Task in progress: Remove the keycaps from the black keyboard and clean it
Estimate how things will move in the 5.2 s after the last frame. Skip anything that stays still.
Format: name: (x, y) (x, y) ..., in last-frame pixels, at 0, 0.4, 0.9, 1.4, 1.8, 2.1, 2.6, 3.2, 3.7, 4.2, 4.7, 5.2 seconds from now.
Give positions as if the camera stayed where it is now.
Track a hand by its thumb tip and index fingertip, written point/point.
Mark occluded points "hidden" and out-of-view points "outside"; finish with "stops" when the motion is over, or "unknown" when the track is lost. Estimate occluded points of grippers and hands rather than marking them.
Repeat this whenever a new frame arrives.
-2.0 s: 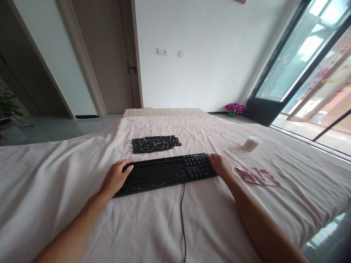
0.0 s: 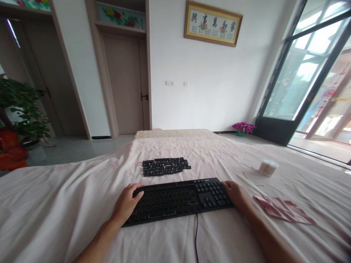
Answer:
black keyboard: (179, 199) (178, 200) (177, 200) (178, 201) (178, 201) (176, 196) (172, 192) (173, 192) (174, 191) (174, 191) (174, 199) (173, 199)
wire keycap puller: hidden hidden hidden hidden hidden hidden (219, 184) (219, 183) (218, 182) (219, 183) (224, 184) (218, 162)
left hand: (141, 191)/(144, 185) (147, 197)/(147, 185) (147, 195)/(146, 185) (146, 191)/(145, 186) (142, 189)/(142, 184) (141, 185)/(139, 179) (140, 181)/(137, 179) (137, 182)/(137, 180) (136, 181)/(137, 180) (140, 183)/(141, 180) (141, 185)/(142, 185) (177, 177)/(178, 177)
right hand: (223, 182)/(223, 186) (223, 182)/(224, 188) (223, 183)/(224, 188) (223, 182)/(226, 192) (222, 182)/(226, 192) (219, 181)/(218, 186) (216, 182)/(213, 180) (217, 183)/(213, 180) (217, 183)/(214, 180) (217, 183)/(214, 180) (222, 180)/(223, 191) (211, 162)/(206, 165)

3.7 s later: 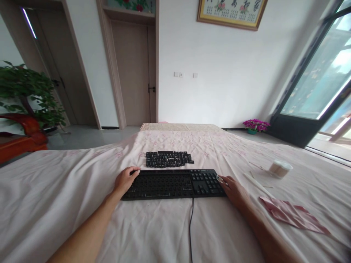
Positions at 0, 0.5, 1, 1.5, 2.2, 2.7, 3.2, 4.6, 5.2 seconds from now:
black keyboard: (174, 183) (175, 184) (174, 191) (172, 191) (168, 192) stops
wire keycap puller: (221, 180) (222, 180) (228, 182) (223, 159) (198, 166) (195, 167) (196, 169) (193, 169) (196, 171)
left hand: (139, 171)/(140, 170) (141, 173)/(143, 170) (143, 175)/(143, 175) (178, 170)/(180, 170) (186, 174)/(188, 174) (186, 175)/(189, 173) (190, 176)/(190, 175) (189, 176)/(190, 177) (192, 178)/(194, 177)
right hand: (220, 180)/(217, 177) (221, 180)/(218, 177) (226, 178)/(226, 189) (215, 159)/(210, 161) (197, 159)/(193, 165) (191, 166)/(190, 169) (192, 167)/(190, 173) (191, 161)/(194, 173) (194, 161)/(196, 172)

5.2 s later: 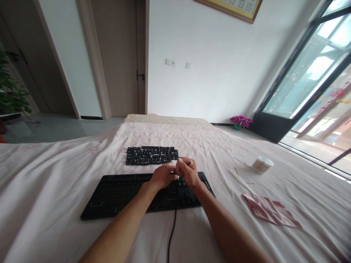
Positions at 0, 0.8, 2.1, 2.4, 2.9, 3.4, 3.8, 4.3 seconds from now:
wire keycap puller: (180, 171) (190, 160) (204, 154) (203, 155) (192, 167) (185, 168) stops
left hand: (177, 177)/(179, 175) (173, 167)/(180, 164) (178, 172)/(180, 175) (178, 171)/(180, 175) (178, 171)/(181, 174) (178, 172)/(181, 173) (179, 175)/(182, 173) (183, 172)/(186, 174)
right hand: (179, 160)/(181, 173) (187, 153)/(185, 162) (188, 150)/(187, 150) (188, 149)/(187, 149) (196, 148)/(190, 156) (188, 153)/(185, 163) (184, 156)/(183, 167) (186, 156)/(183, 166)

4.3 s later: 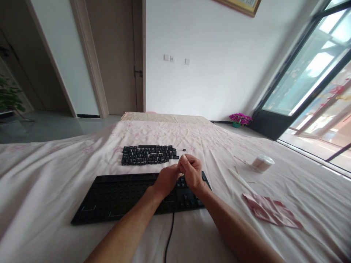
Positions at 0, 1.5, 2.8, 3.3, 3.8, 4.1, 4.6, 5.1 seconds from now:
wire keycap puller: (182, 168) hidden (198, 165) (189, 169) (184, 169) (179, 171) (181, 170) (187, 171)
left hand: (182, 172)/(185, 173) (178, 169)/(182, 161) (178, 171)/(184, 170) (179, 174)/(185, 171) stops
right hand: (183, 155)/(181, 166) (193, 153)/(192, 153) (202, 144)/(195, 151) (191, 152)/(188, 162) (184, 154)/(182, 164) (177, 156)/(176, 166) (184, 155)/(183, 165) (189, 153)/(186, 163)

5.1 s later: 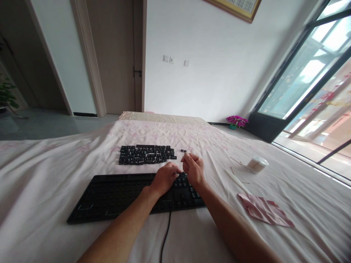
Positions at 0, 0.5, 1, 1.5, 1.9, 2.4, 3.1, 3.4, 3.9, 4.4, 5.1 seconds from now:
wire keycap puller: (184, 170) (184, 170) (184, 168) (196, 162) (202, 159) (207, 156) (195, 164) (186, 170) (176, 175) (176, 177) (179, 173)
black keycap: hidden hidden (183, 169) (178, 163) (187, 157) (188, 152) stops
left hand: (177, 174)/(182, 173) (182, 175)/(185, 174) (181, 170)/(185, 169) (181, 164)/(177, 157) (178, 169)/(180, 159) (179, 173)/(186, 169) (176, 172)/(182, 171) (172, 171)/(179, 170) (169, 177)/(177, 177) (174, 181)/(179, 181) (174, 176)/(179, 175)
right hand: (186, 153)/(183, 163) (189, 152)/(185, 161) (187, 154)/(182, 162) (182, 165)/(179, 164) (190, 156)/(188, 157) (190, 150)/(190, 151) (195, 146)/(189, 149) (189, 151)/(183, 156) (175, 159)/(171, 166) (178, 160)/(175, 166) (185, 158)/(179, 162)

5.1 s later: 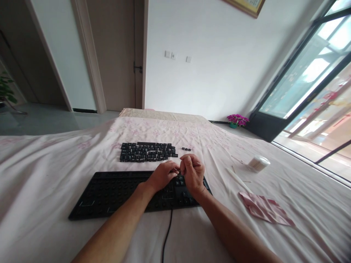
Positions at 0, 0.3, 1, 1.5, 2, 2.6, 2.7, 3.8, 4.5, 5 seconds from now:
wire keycap puller: (182, 171) (185, 163) (182, 173) (185, 165) (187, 162) hidden hidden (198, 166) (185, 173) (184, 174)
black keycap: hidden hidden hidden (180, 167) (178, 163) (187, 152) stops
left hand: (176, 174)/(181, 173) (174, 169)/(180, 165) (174, 167)/(179, 167) (179, 168)/(180, 166) (178, 163)/(178, 164) (176, 167)/(180, 166) (176, 167)/(180, 166) (178, 171)/(181, 172) (177, 177)/(184, 175) (181, 179)/(185, 176)
right hand: (188, 156)/(182, 160) (179, 159)/(178, 164) (181, 179)/(178, 175) (183, 167)/(177, 166) (181, 163)/(179, 161) (190, 151)/(188, 151) (189, 150)/(187, 150) (201, 145)/(194, 150) (187, 155)/(182, 163) (187, 158)/(183, 164)

